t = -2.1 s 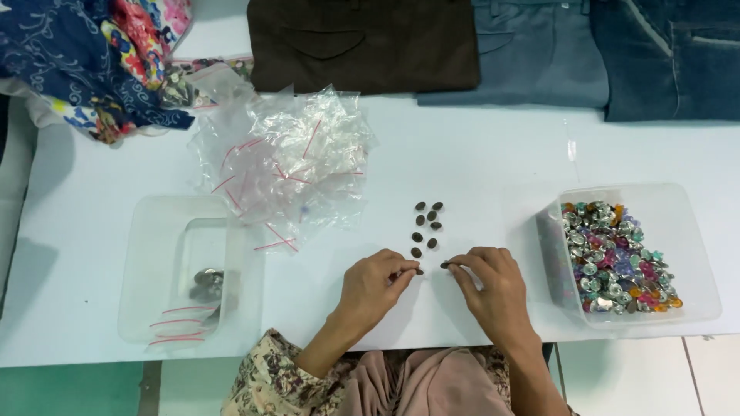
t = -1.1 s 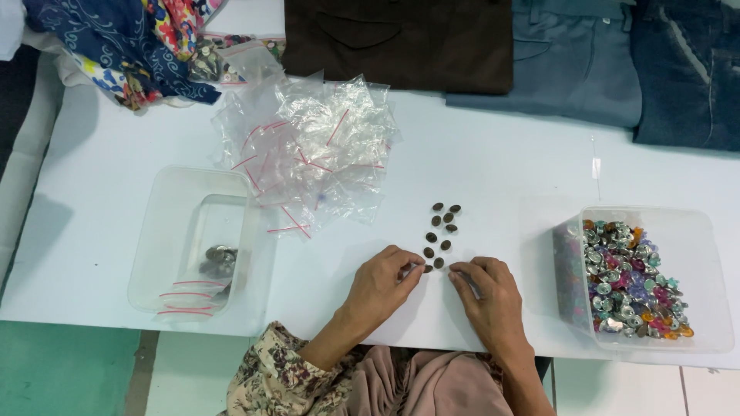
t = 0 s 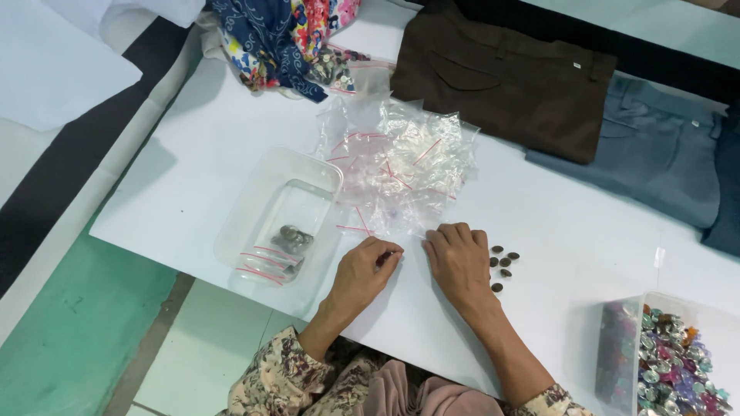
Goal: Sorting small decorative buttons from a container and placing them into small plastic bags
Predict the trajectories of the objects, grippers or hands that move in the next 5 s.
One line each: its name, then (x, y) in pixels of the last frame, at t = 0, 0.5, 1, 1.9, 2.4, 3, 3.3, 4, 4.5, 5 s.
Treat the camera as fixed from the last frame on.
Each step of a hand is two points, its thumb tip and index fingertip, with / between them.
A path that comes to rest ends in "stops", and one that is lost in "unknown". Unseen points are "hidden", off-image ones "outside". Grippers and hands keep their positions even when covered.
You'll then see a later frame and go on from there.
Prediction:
clear zip bag with red seal: hidden hidden hidden (395, 231) (440, 233) (493, 236) (492, 229) (496, 244) (492, 248) (488, 235)
clear zip bag with a blue button: (423, 225) (430, 250) (452, 250) (426, 247) hidden hidden hidden hidden hidden hidden
left hand: (399, 253)/(398, 251) (445, 248)/(452, 266) (455, 248)/(470, 242) (383, 236)/(395, 214) (418, 225)/(415, 188) (509, 250)/(515, 224) (505, 240)/(500, 237) (502, 270)/(512, 228) (506, 280)/(520, 236) (501, 261)/(506, 217)
right hand: (427, 241)/(431, 237) (458, 267)/(461, 269) (471, 280)/(472, 269) (423, 293)/(424, 272) (489, 259)/(465, 250) (519, 259)/(520, 253) (524, 251)/(535, 239) (503, 261)/(505, 264) (529, 269)/(528, 259) (502, 259)/(505, 248)

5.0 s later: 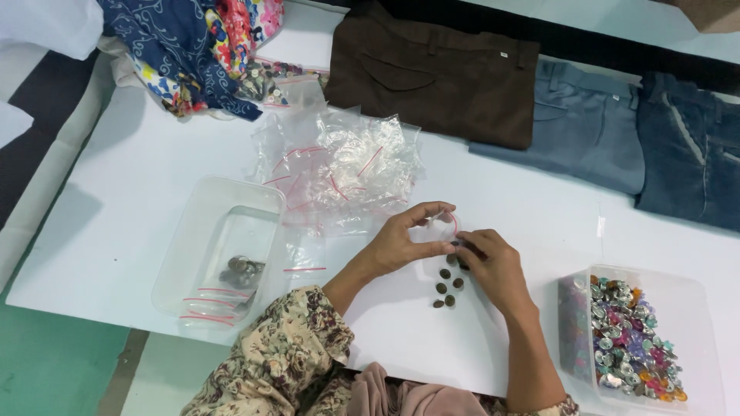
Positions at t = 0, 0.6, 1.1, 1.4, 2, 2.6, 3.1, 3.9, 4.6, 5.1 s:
clear zip bag with red seal: (437, 229) (439, 237) stops
dark oval button: (458, 244) (481, 241) (470, 248) hidden hidden hidden hidden hidden hidden hidden
left hand: (452, 253)/(453, 208) (455, 263)/(456, 217) (456, 268)/(459, 222) (456, 268)/(458, 220) (456, 267)/(457, 220) (456, 268)/(458, 220) (455, 268)/(457, 221) (454, 268)/(457, 221) (460, 273)/(462, 226) (457, 268)/(457, 221)
right hand: (457, 249)/(459, 237) (485, 243)/(483, 233) (476, 250)/(475, 241) (488, 240)/(489, 233) (450, 266)/(447, 264) (471, 252)/(472, 244) (481, 251)/(484, 244) (456, 267)/(458, 258) (467, 261)/(469, 253) (477, 265)/(479, 253)

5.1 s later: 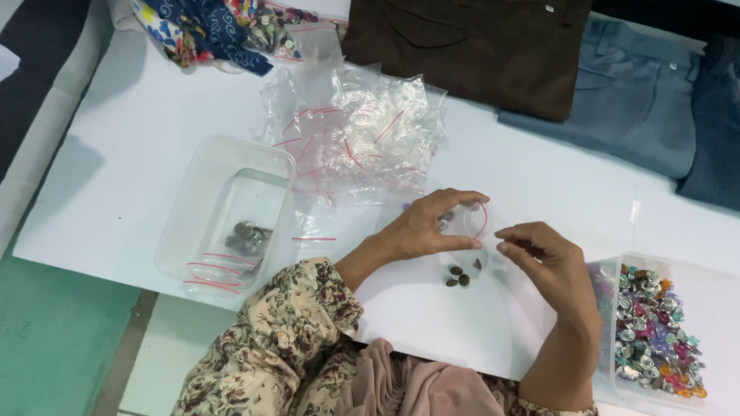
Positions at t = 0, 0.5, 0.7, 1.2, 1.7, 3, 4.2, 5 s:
clear zip bag with red seal: (465, 220) (466, 219) (467, 220) (468, 227) (467, 224) (470, 234) (491, 215) (485, 214)
dark oval button: (456, 270) (470, 258) (477, 252) (494, 237) hidden hidden hidden hidden
left hand: (478, 249)/(482, 198) (480, 248)/(485, 197) (480, 250)/(485, 199) (483, 256)/(490, 205) (481, 254)/(486, 202) (482, 264)/(495, 216) (475, 218)/(493, 203) (491, 237)/(491, 223)
right hand: (500, 247)/(503, 234) (460, 271)/(455, 264) (488, 253)/(486, 243) (499, 240)/(501, 232) (522, 233)/(522, 224) (495, 254)/(496, 241) (492, 231)/(496, 227) (498, 229)/(498, 225)

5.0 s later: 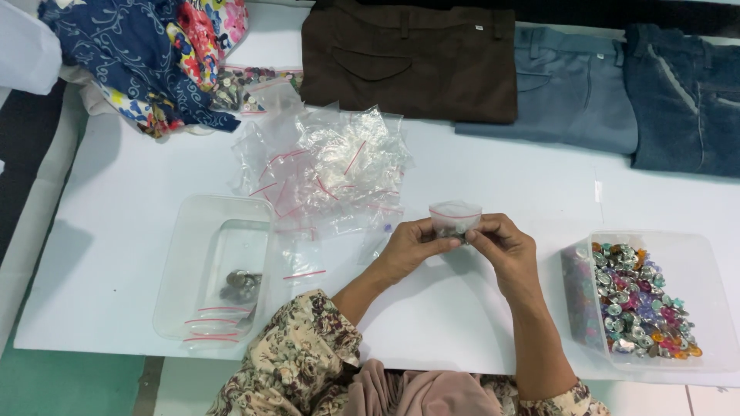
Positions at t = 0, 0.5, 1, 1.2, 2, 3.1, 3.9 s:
clear zip bag with red seal: (454, 222) (467, 229) (477, 228) (476, 228) (460, 224) (472, 229) (471, 235)
left hand: (463, 242)/(462, 229) (467, 252)/(457, 251) (467, 254)/(464, 246) (463, 252)/(462, 238) (453, 230)/(456, 228) (460, 243)/(457, 226) (462, 249)/(461, 240)
right hand: (469, 234)/(469, 229) (469, 235)/(469, 239) (480, 232)/(496, 201) (473, 236)/(485, 204) (468, 239)/(476, 213) (468, 235)/(469, 232) (462, 242)/(464, 234)

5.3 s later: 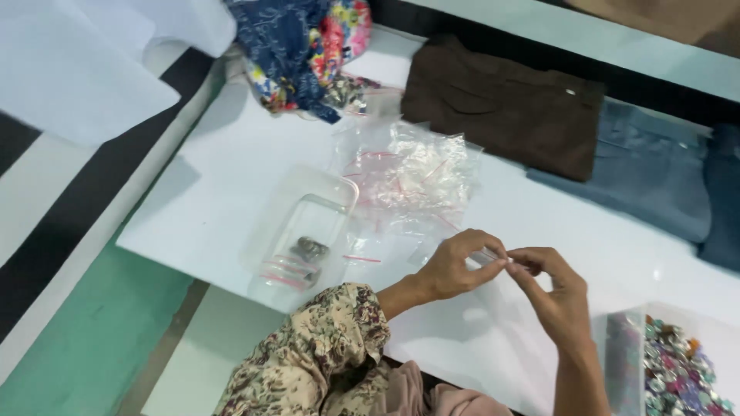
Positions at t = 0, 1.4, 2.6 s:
clear zip bag with red seal: (490, 257) (297, 252) hidden
left hand: (503, 263)/(504, 258) (272, 258)/(281, 242) outside
right hand: (511, 268)/(511, 257) (328, 265)/(321, 258) outside

